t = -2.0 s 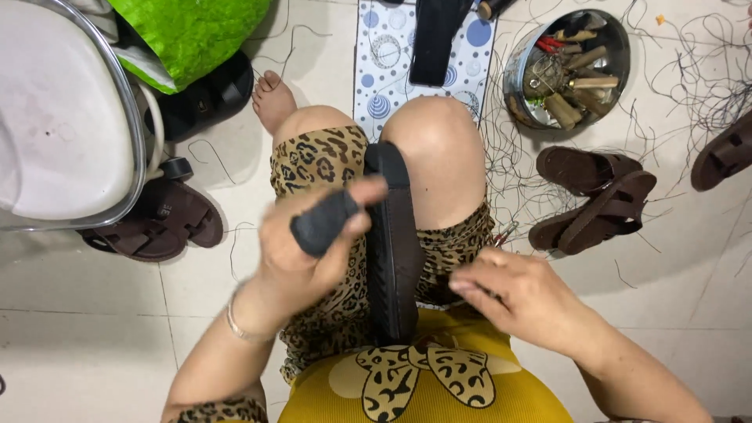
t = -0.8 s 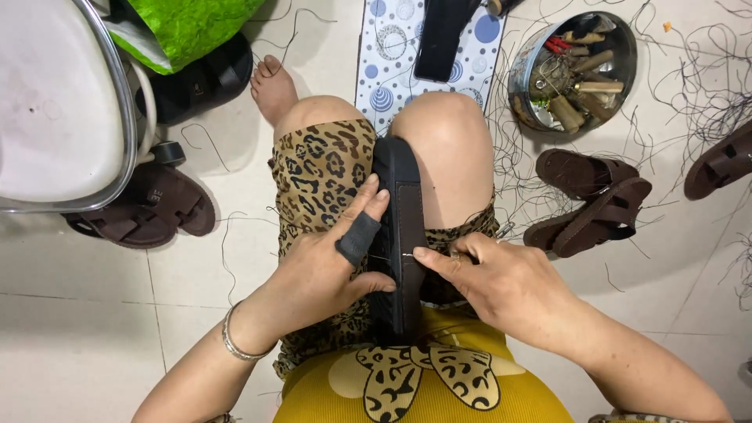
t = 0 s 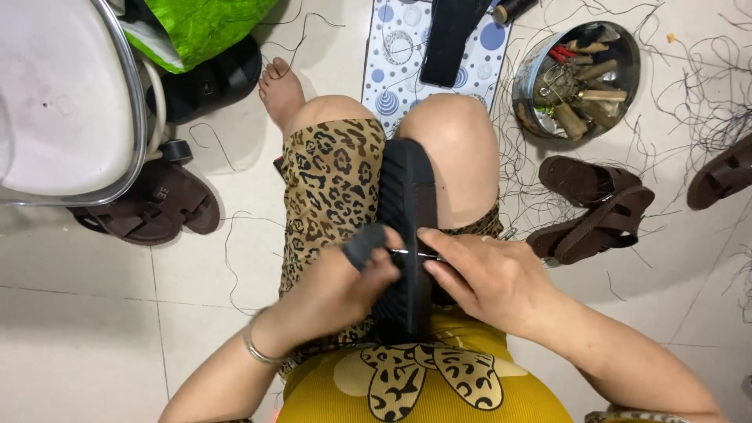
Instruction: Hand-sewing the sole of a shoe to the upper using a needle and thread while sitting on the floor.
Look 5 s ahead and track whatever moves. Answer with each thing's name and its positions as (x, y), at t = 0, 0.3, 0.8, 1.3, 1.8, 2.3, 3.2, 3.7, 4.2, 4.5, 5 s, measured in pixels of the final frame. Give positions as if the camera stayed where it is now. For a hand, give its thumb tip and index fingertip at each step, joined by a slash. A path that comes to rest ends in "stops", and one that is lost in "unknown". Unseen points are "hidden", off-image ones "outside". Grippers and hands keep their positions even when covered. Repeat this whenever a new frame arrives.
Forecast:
stitching awl: (437, 255) (518, 259) (544, 246) (447, 283) (518, 250) (497, 243) (464, 252) (432, 250) (468, 252) (494, 252) (477, 261)
dark sewing thread: (385, 251) (452, 254) (461, 247) (397, 252) (448, 241) (443, 245) (479, 219) (384, 248) (428, 251) (445, 254) (437, 254)
left hand: (387, 268)/(394, 243) (394, 262)/(390, 259) (424, 314)/(415, 316) (363, 315)/(366, 302) (396, 276)/(416, 270) (256, 79)/(300, 111) (394, 284)/(396, 185) (392, 270)/(384, 223) (393, 264)/(399, 238) (428, 296)/(431, 289) (413, 348)/(412, 340)
right hand: (441, 263)/(429, 232) (506, 271)/(484, 234) (504, 262)/(495, 232) (418, 274)/(416, 270) (496, 240)/(499, 203) (475, 231)/(482, 267) (470, 272)/(436, 247) (435, 253)/(434, 229) (489, 260)/(475, 217) (479, 264)/(467, 250) (450, 273)/(451, 284)

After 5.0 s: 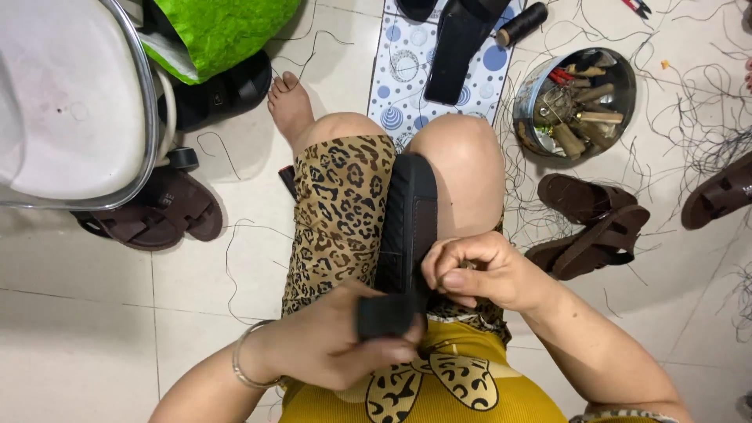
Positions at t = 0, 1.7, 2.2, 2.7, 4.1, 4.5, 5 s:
stitching awl: (472, 266) (505, 242) (460, 253) (420, 251) (482, 268) (514, 273) (477, 261)
dark sewing thread: (432, 258) (438, 237) (465, 228) (468, 228) (442, 239) (449, 242) (448, 241)
left hand: (409, 351)/(409, 344) (256, 98)/(286, 121) (394, 288)/(392, 188) (403, 282)/(395, 188) (432, 323)/(444, 297) (432, 324)/(433, 318) (398, 279)/(390, 278)
right hand: (446, 278)/(447, 288) (476, 238)/(473, 235) (459, 275)/(428, 251) (428, 256)/(436, 242) (473, 276)/(470, 260) (490, 281)/(488, 270) (454, 275)/(451, 256)

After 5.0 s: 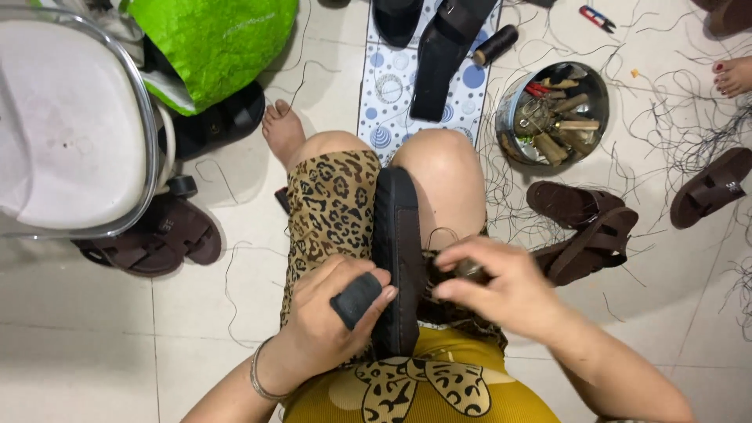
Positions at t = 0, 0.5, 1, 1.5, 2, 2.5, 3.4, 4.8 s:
stitching awl: (470, 269) (449, 272) (555, 194) (467, 250) (507, 255) (484, 245) (451, 256) (447, 253)
dark sewing thread: (439, 250) (440, 240) (454, 234) (426, 251) (446, 245) (428, 250) (460, 223) (455, 227)
left hand: (390, 287)/(383, 286) (393, 282)/(387, 274) (367, 281)/(368, 272) (370, 284)/(367, 267) (373, 273)/(396, 262) (260, 86)/(303, 112) (389, 284)/(378, 191) (387, 283)/(361, 210)
right hand: (448, 283)/(445, 265) (446, 270)/(439, 260) (534, 187)/(534, 181) (456, 236)/(460, 235) (508, 253)/(495, 210) (461, 239)/(465, 274) (457, 275)/(421, 247) (454, 269)/(419, 251)

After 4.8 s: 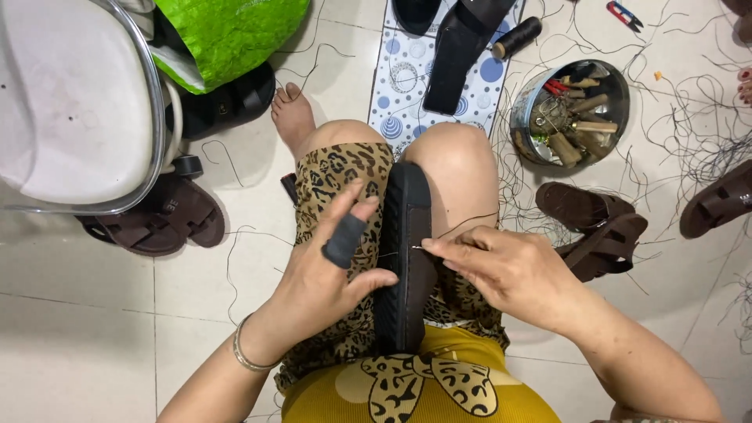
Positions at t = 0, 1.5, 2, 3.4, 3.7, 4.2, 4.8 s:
stitching awl: (458, 249) (508, 255) (454, 238) (484, 289) (480, 299) (591, 202) (475, 262)
dark sewing thread: (468, 222) (447, 241) (489, 197) (453, 272) (408, 196) (481, 251) (475, 209)
left hand: (397, 277)/(373, 200) (393, 294)/(374, 228) (435, 367)/(390, 264) (394, 268)/(422, 251) (362, 64)/(407, 56) (240, 106)/(242, 119) (406, 286)/(409, 178)
right hand: (465, 265)/(430, 246) (471, 269)/(475, 278) (462, 236)/(468, 224) (466, 292)/(460, 254) (461, 335)/(458, 331) (562, 209)/(572, 167) (482, 281)/(442, 252)

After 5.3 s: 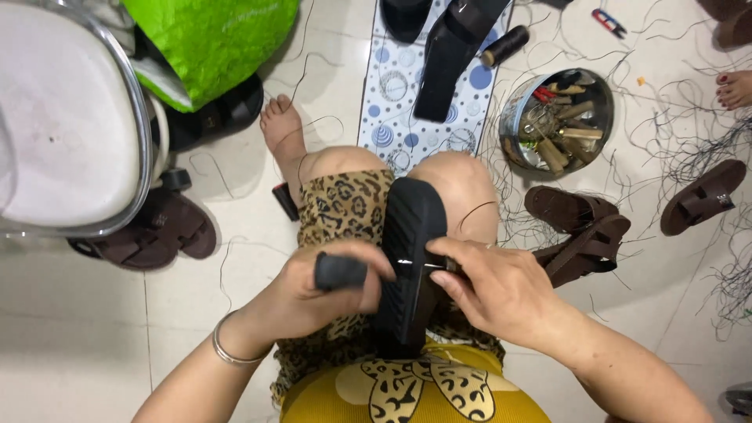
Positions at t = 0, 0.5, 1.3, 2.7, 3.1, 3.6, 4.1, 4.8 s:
stitching awl: (444, 266) (557, 279) (683, 149) (472, 265) (433, 252) (484, 265) (500, 260) (528, 251)
dark sewing thread: (470, 213) (470, 253) (468, 252) (478, 238) (470, 218) (446, 260) (448, 264) (478, 246)
left hand: (372, 291)/(371, 273) (379, 265)/(373, 247) (377, 272)/(373, 287) (401, 291)/(409, 185) (406, 275)/(398, 195) (405, 274)/(418, 242) (448, 308)/(436, 313) (388, 291)/(409, 289)
right hand: (440, 272)/(439, 241) (543, 289)/(520, 247) (648, 134)/(646, 139) (475, 284)/(441, 257) (439, 262)/(435, 238) (504, 268)/(485, 230) (478, 270)/(476, 281) (536, 219)/(539, 183)

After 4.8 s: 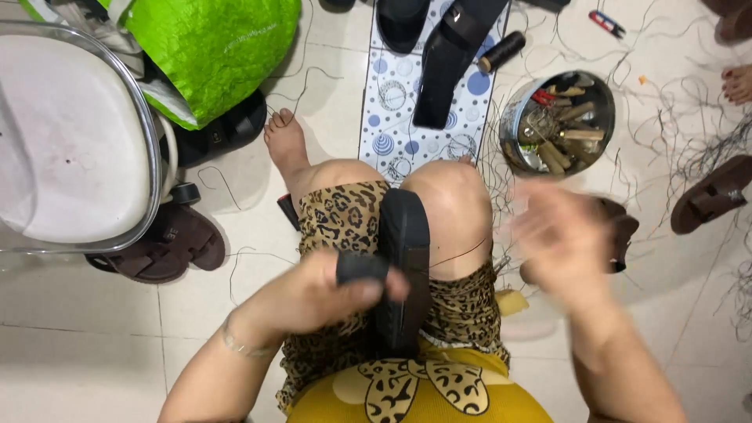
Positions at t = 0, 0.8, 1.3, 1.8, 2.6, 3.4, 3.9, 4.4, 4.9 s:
stitching awl: (510, 256) (540, 245) (464, 275) (442, 260) (493, 310) (462, 291) (531, 236) (465, 268) (416, 259)
dark sewing thread: (461, 254) (452, 252) (469, 239) (463, 229) (433, 281) (428, 263) (450, 254) (471, 226) (464, 224)
left hand: (372, 301)/(392, 298) (269, 153)/(254, 137) (397, 299)/(400, 201) (367, 318)/(379, 299) (386, 259)/(378, 237) (407, 191)/(385, 212) (266, 103)/(269, 139) (395, 295)/(397, 193) (407, 286)/(398, 200)
right hand: (521, 225)/(520, 189) (509, 245)/(501, 207) (464, 292)/(430, 265) (439, 270)/(439, 241) (468, 323)/(465, 327) (446, 303)/(439, 274) (497, 241)/(494, 231) (468, 289)/(431, 264) (429, 269)/(432, 254)

